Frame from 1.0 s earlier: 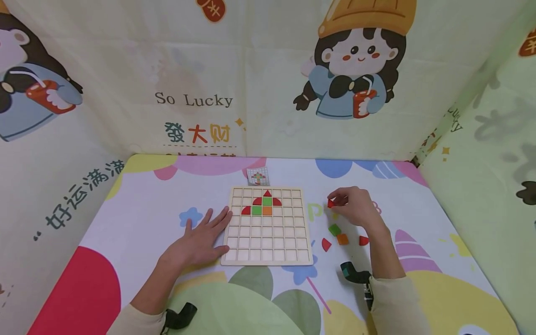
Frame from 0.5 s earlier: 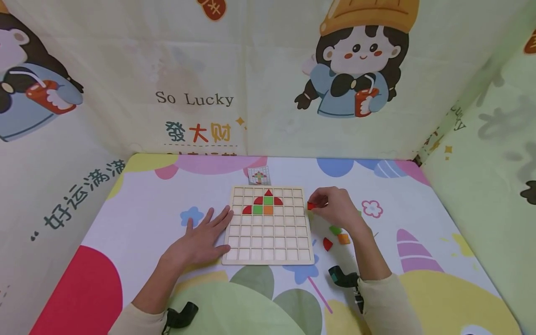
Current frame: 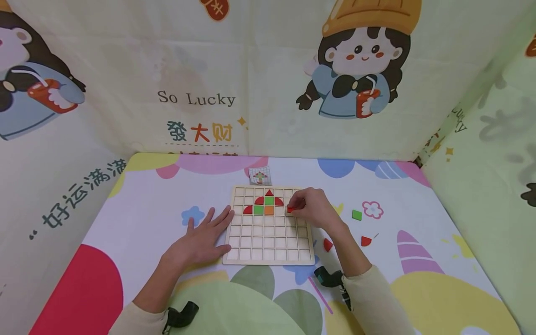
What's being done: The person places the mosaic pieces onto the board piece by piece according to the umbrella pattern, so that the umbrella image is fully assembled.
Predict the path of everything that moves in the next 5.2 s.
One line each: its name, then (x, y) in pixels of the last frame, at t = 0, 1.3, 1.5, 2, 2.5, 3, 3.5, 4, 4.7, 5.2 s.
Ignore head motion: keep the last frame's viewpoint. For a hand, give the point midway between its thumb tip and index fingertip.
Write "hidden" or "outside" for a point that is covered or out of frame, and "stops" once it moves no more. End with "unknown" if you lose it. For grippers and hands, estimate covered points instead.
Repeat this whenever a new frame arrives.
red quarter-circle mosaic piece: (290, 210) (277, 212) stops
right hand: (290, 213) (277, 215) (277, 215) (277, 214) (278, 213) (291, 213) (324, 205) (344, 207) (358, 214) (356, 216)

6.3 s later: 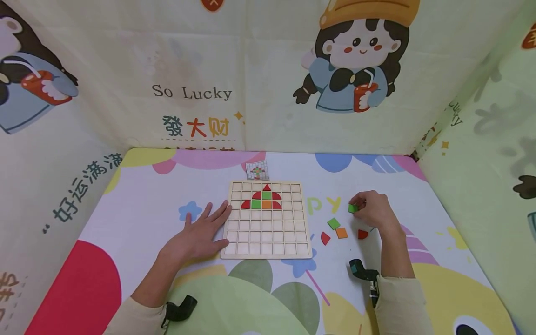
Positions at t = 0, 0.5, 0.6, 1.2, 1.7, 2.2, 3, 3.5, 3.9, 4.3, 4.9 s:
green square mosaic piece: (353, 208) (353, 208) (353, 208) (352, 208) (352, 208) (348, 207) (341, 204) (335, 203) (329, 204) (322, 206) (307, 210)
right hand: (353, 211) (353, 211) (353, 211) (353, 210) (352, 211) (349, 209) (342, 206) (336, 206) (330, 207) (325, 208) (307, 213)

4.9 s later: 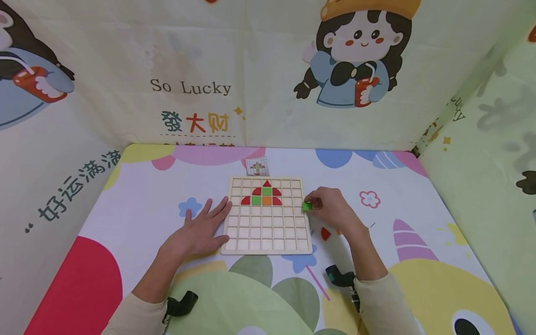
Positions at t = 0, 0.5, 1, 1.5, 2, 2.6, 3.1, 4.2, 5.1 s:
green square mosaic piece: (307, 207) (281, 210) (268, 211) stops
right hand: (307, 210) (282, 212) (269, 214) (266, 214) (266, 214) (274, 205) stops

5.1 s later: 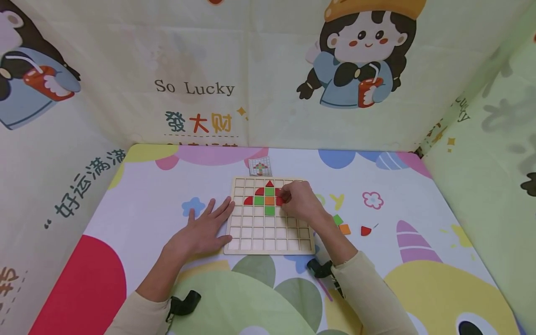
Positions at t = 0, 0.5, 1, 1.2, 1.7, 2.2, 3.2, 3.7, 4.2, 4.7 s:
right hand: (279, 204) (279, 203) (287, 203) (289, 204) (292, 204) (290, 204) (299, 202) (317, 202) (335, 207) (337, 220)

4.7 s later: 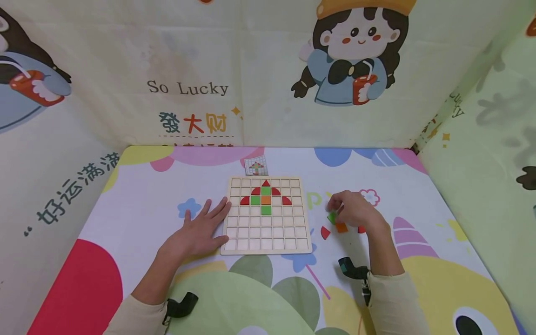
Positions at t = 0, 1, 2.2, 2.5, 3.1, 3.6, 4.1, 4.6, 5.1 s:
green square mosaic piece: (332, 218) (330, 215) (321, 206) (311, 203) (287, 203) (277, 202) stops
right hand: (333, 218) (331, 217) (323, 209) (314, 206) (286, 206) (278, 204) stops

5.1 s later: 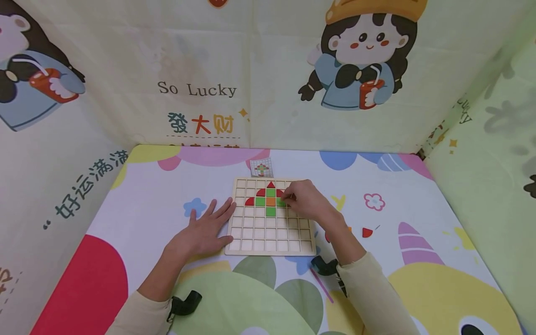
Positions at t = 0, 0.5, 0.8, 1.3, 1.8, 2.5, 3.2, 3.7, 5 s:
orange square mosaic piece: (349, 230) (349, 230) (349, 230) (349, 230) (349, 230) (349, 230) (347, 230) (346, 229) (320, 223)
right hand: (282, 202) (295, 209) (303, 210) (318, 215) (330, 220) (345, 233) (346, 235) (346, 234) (322, 227)

